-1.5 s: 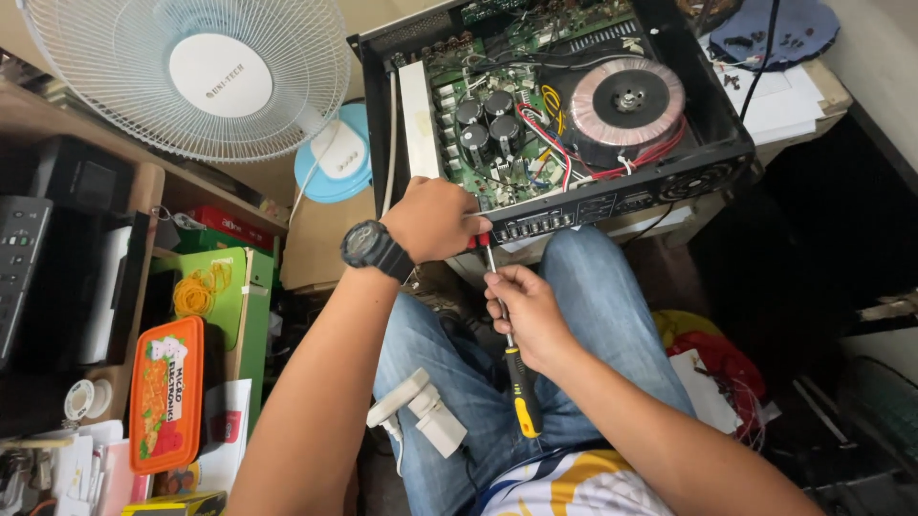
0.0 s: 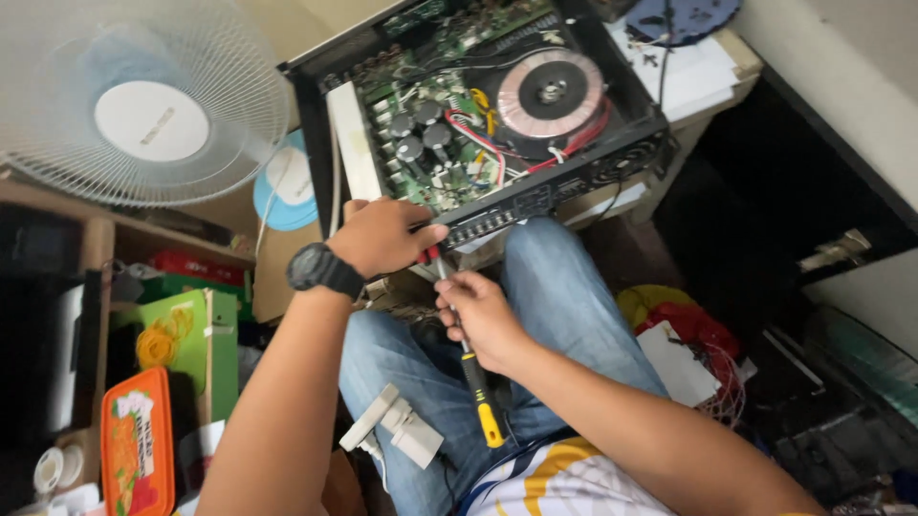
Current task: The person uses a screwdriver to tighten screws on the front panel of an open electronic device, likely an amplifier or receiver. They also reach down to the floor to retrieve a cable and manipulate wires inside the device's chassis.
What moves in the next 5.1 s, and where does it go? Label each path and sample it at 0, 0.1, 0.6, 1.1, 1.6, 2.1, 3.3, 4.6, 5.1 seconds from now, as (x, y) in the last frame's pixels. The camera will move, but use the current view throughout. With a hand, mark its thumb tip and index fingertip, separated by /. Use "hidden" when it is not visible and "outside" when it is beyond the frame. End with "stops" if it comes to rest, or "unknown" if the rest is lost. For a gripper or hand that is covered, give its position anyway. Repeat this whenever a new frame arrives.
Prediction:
yellow and black screwdriver: (469, 358) (466, 359) (464, 360) (464, 360) (463, 354) (471, 354) (480, 350) (544, 54) (548, 49)
left hand: (441, 230)/(430, 228) (442, 231)/(433, 231) (439, 230)/(429, 239) (442, 228)/(432, 231) (445, 228)/(436, 232) (447, 227)/(435, 240) (446, 226)/(434, 227) (397, 191)/(345, 164) (391, 175)/(341, 150)
right hand: (438, 285)/(436, 285) (438, 285)/(434, 286) (438, 285)/(439, 285) (447, 282)/(433, 287) (437, 281)/(438, 284) (440, 283)/(446, 286) (448, 269)/(436, 275) (430, 138)/(430, 102) (436, 136)/(435, 101)

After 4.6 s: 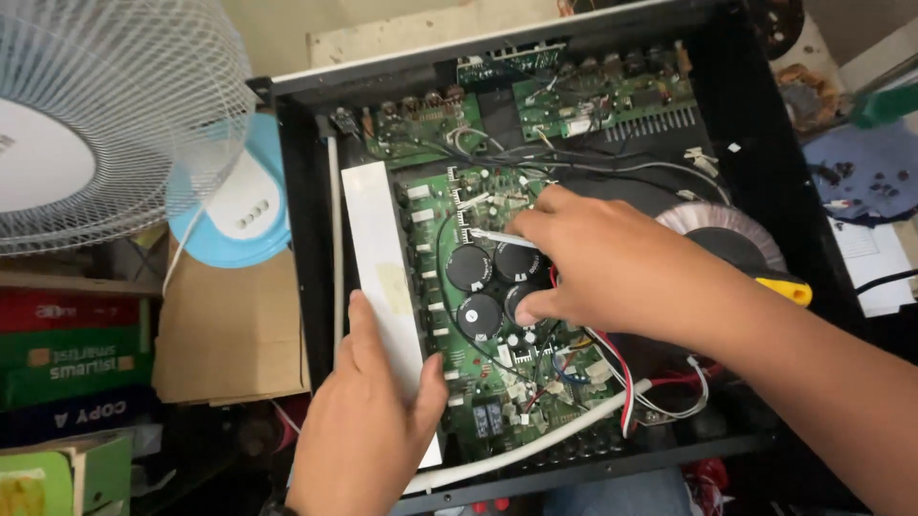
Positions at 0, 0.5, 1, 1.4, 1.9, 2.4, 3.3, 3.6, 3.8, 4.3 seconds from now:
yellow and black screwdriver: (767, 287) (781, 286) (530, 235) (527, 241) (756, 269) (613, 204) outside outside outside (896, 244)
left hand: (440, 366)/(355, 295) (446, 366)/(357, 290) (444, 366)/(361, 290) (436, 367)/(360, 292) (437, 365)/(362, 290) (440, 369)/(393, 286) outside outside outside outside
right hand: (520, 322)/(515, 237) (528, 316)/(523, 237) (531, 318)/(514, 216) (533, 315)/(515, 228) (533, 316)/(512, 226) (583, 218)/(561, 202) (879, 505)/(762, 451) outside outside (874, 241)/(858, 240)

